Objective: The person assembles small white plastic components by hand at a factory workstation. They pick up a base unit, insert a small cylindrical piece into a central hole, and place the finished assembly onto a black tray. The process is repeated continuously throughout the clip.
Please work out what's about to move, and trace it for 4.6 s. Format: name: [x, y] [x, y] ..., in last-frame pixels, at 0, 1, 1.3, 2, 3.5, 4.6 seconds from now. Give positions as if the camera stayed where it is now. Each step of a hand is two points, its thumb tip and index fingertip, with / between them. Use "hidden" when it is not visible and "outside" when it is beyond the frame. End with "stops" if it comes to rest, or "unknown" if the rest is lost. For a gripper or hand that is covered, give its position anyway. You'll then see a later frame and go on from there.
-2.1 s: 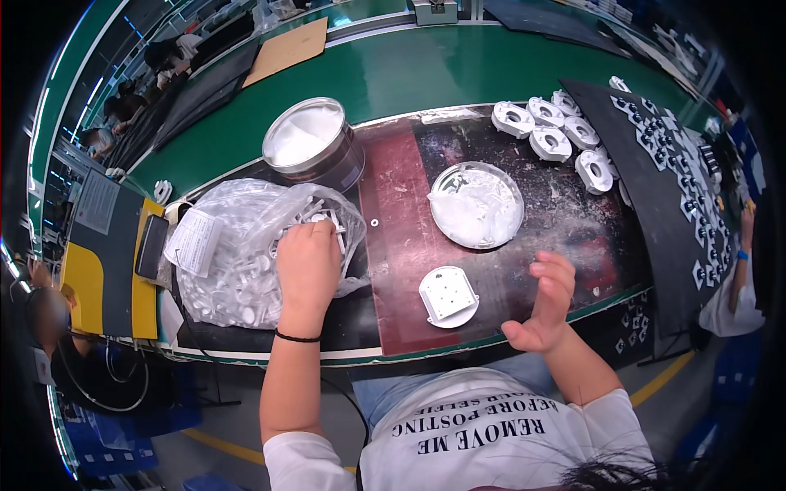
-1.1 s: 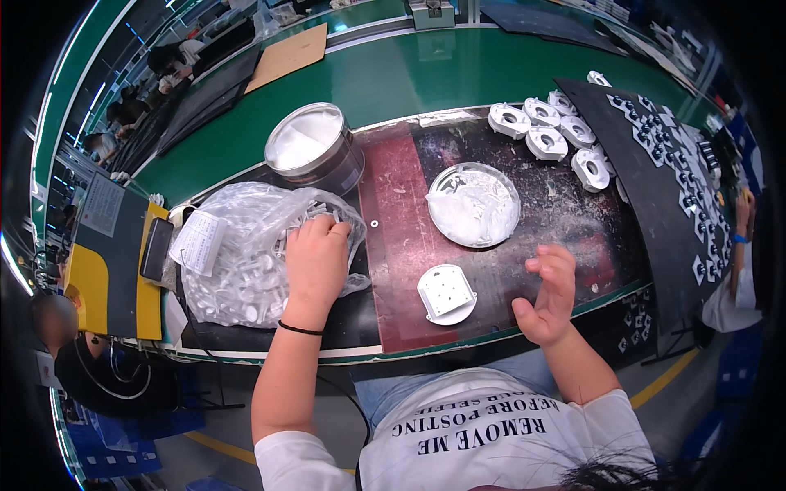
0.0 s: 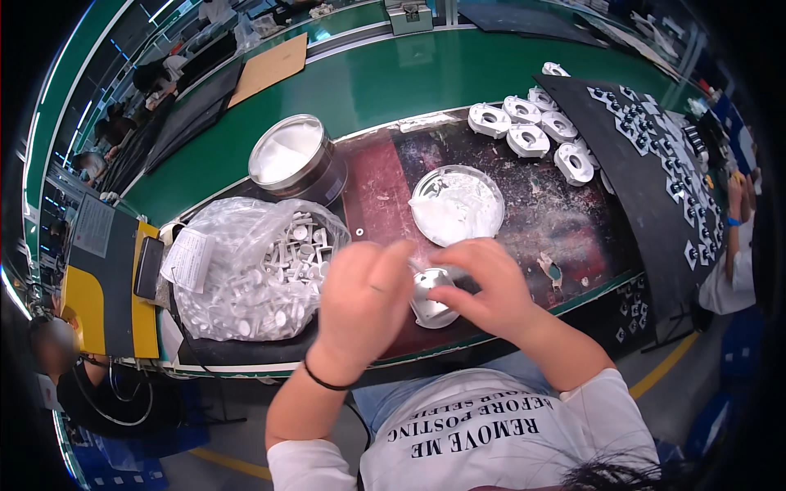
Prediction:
white round plastic base: [434, 301] [434, 301] [434, 301] [434, 299] [409, 177] [335, 111]
white round plastic base: [555, 70] [555, 70] [555, 70] [555, 70] [555, 70] [417, 81]
white flat-headed plastic pin: [416, 265] [498, 218] [500, 216] [463, 258] hidden hidden
left hand: [392, 262]/[401, 245] [371, 306]/[381, 291] [371, 304]/[380, 292] [445, 343]/[408, 264] [425, 211]/[376, 128] [404, 95]/[401, 81]
right hand: [443, 288]/[443, 261] [509, 221]/[510, 215] [510, 219]/[511, 213] [461, 271]/[450, 257] [548, 276]/[541, 269] [547, 281]/[542, 274]

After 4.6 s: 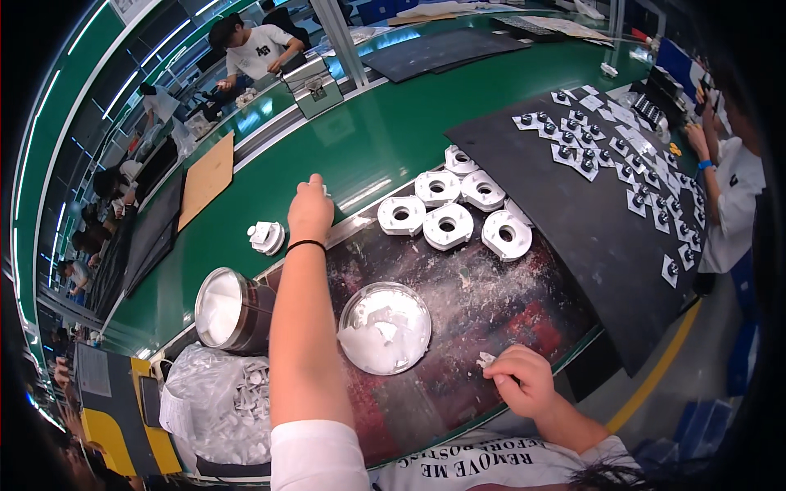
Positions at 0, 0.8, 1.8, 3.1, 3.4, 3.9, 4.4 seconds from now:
white round plastic base: [323, 190] [374, 421] [366, 435] [372, 424] [379, 421] stops
white plate with black knob: [669, 270] [669, 270] [669, 270] [380, 416] stops
left hand: [324, 196]/[317, 181] [372, 424]/[352, 431] [367, 438]/[352, 437] [392, 441]/[345, 404] [410, 438]/[360, 396] stops
right hand: [495, 375]/[486, 372] [528, 403]/[520, 398] [550, 299]/[567, 263] [403, 431]/[383, 419] stops

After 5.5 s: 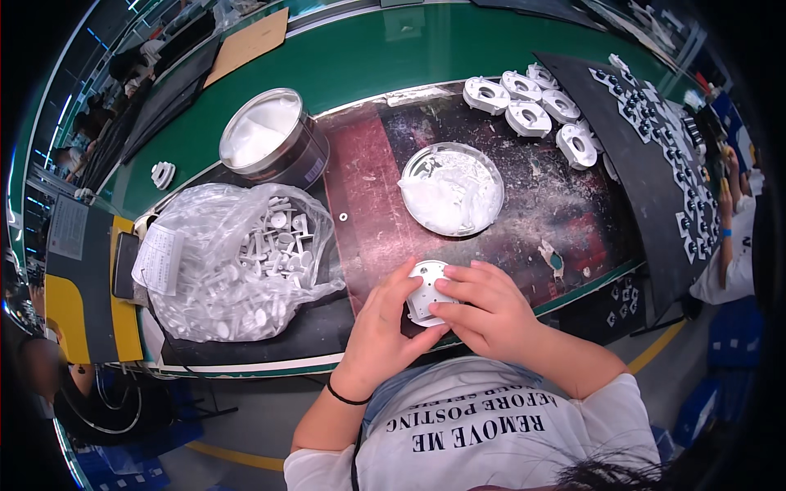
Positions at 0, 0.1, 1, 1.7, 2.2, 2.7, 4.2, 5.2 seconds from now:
white round plastic base: [430, 293] [430, 293] [434, 296] [434, 296] [434, 296] [434, 296] [438, 295] [390, 123]
white plate with black knob: [427, 295] [428, 295] [431, 291] [431, 291] [431, 291] [431, 291] [437, 292] [387, 119]
white flat-headed plastic pin: hidden hidden hidden [435, 294] [501, 191] [499, 196] [438, 261] hidden
left hand: [441, 327]/[420, 277] [441, 327]/[420, 277] [305, 250]/[298, 234] [422, 301]/[422, 291] [376, 278]/[369, 249] [372, 279]/[367, 256] [438, 328]/[400, 247] [409, 140]/[373, 60]
right hand: [450, 322]/[435, 308] [452, 320]/[436, 307] [517, 290]/[513, 279] [456, 282]/[441, 271] [514, 199]/[513, 189] [516, 205]/[510, 196] [436, 271]/[431, 258] [539, 283]/[535, 273]

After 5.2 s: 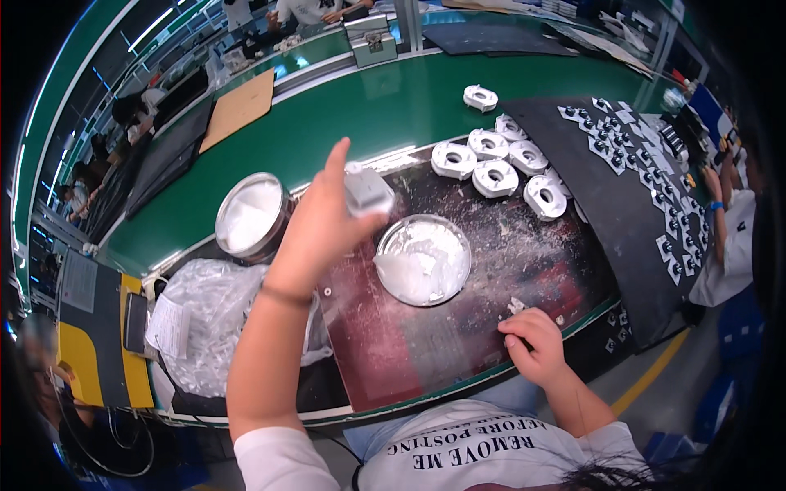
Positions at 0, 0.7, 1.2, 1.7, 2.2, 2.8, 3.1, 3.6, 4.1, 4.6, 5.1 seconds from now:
white round plastic base: [367, 193] [147, 283] stops
white round plastic base: [480, 97] [480, 97] [437, 102] [435, 107] [409, 327] [404, 371] [404, 368] [402, 365] [406, 353] [406, 353] [405, 368]
white plate with black knob: [365, 189] [313, 157] [313, 157] [313, 157] hidden hidden hidden hidden hidden hidden hidden
white plate with black knob: hidden hidden hidden hidden hidden [663, 245] [663, 245] [667, 242] [458, 380] [402, 366] [404, 367]
left hand: [378, 218]/[339, 144] [366, 193]/[334, 145] [352, 306]/[347, 274] [354, 309]/[352, 281] [414, 364]/[380, 300] [415, 392]/[387, 335] [410, 393]/[386, 334] [411, 391]/[382, 332] [433, 394]/[437, 376] [395, 368]/[388, 360] [425, 391]/[379, 336]
right hand: [511, 336]/[505, 328] [506, 339]/[502, 327] [435, 133]/[440, 123] [432, 139]/[438, 129] [441, 318]/[450, 297] [591, 319]/[592, 305] [665, 261]/[675, 255] [657, 252]/[670, 242] [472, 398]/[458, 359] [424, 378]/[413, 351] [429, 377]/[408, 350]

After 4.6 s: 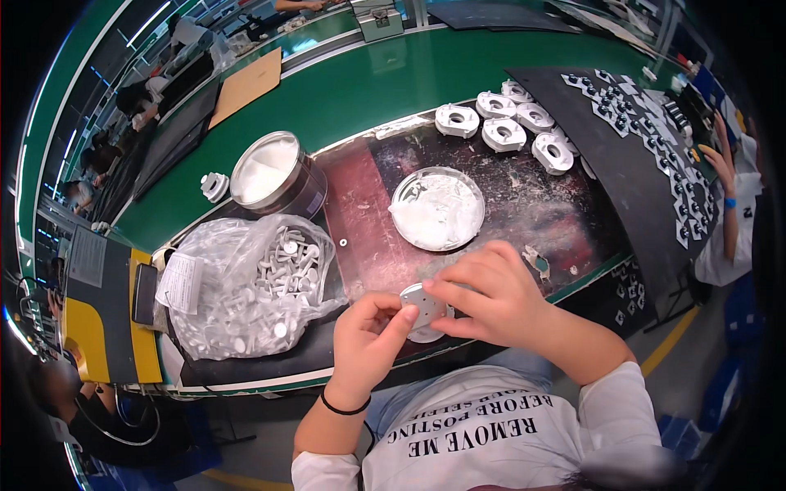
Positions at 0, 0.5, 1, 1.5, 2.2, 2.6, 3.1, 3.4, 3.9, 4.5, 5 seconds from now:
white flat-headed plastic pin: hidden hidden hidden hidden hidden [300, 271] [453, 272] [509, 206] [501, 178] [489, 189] [480, 199]
left hand: [414, 311]/[407, 305] [443, 343]/[398, 281] [442, 345]/[402, 281] [442, 343]/[404, 284] [310, 267]/[303, 249] [318, 255]/[309, 250] [428, 296]/[434, 269] [384, 292]/[386, 274] [384, 290]/[385, 281] stops
right hand: [443, 323]/[434, 289] [448, 325]/[427, 295] [452, 329]/[436, 307] [452, 328]/[433, 308] [518, 305]/[516, 273] [508, 297]/[503, 277] [440, 293]/[432, 285] [498, 224]/[494, 212] [508, 189]/[508, 183] [498, 198]/[500, 190] [492, 201]/[490, 193]

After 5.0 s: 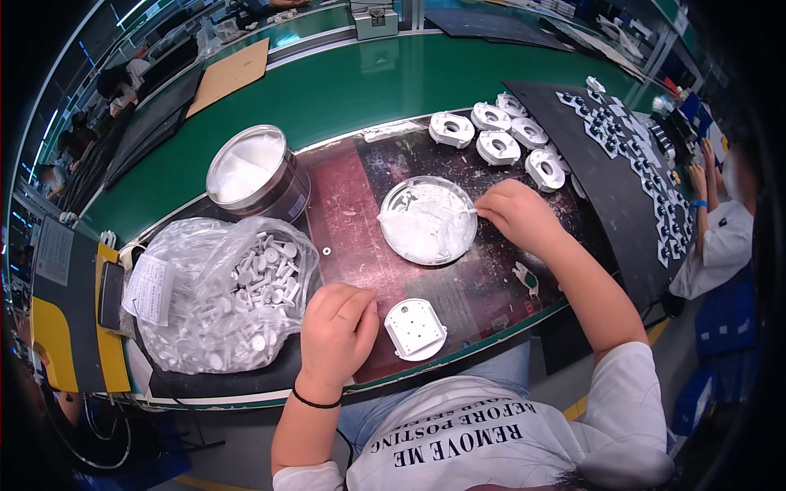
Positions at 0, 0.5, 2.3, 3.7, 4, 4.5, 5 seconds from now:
white round plastic base: [415, 329] [415, 329] [408, 335] [344, 98] [371, 85] stops
white round plastic base: [451, 129] [451, 129] [451, 129] [451, 129] [451, 129] [420, 145] [378, 320]
white plate with black knob: [414, 327] [414, 327] [408, 333] [343, 95] [371, 80] stops
white flat-headed plastic pin: [470, 211] [479, 206] [418, 302] hidden hidden hidden hidden
left hand: [371, 304]/[371, 294] [371, 305]/[371, 294] [424, 362]/[390, 283] [343, 113]/[297, 97] [452, 147]/[443, 99] [446, 169]/[402, 94] [401, 351]/[344, 295]
right hand: [483, 214]/[481, 206] [489, 213]/[486, 209] [418, 314]/[410, 298] [515, 306]/[515, 297] [520, 300]/[519, 293] [529, 293]/[527, 288] [530, 293]/[526, 289]

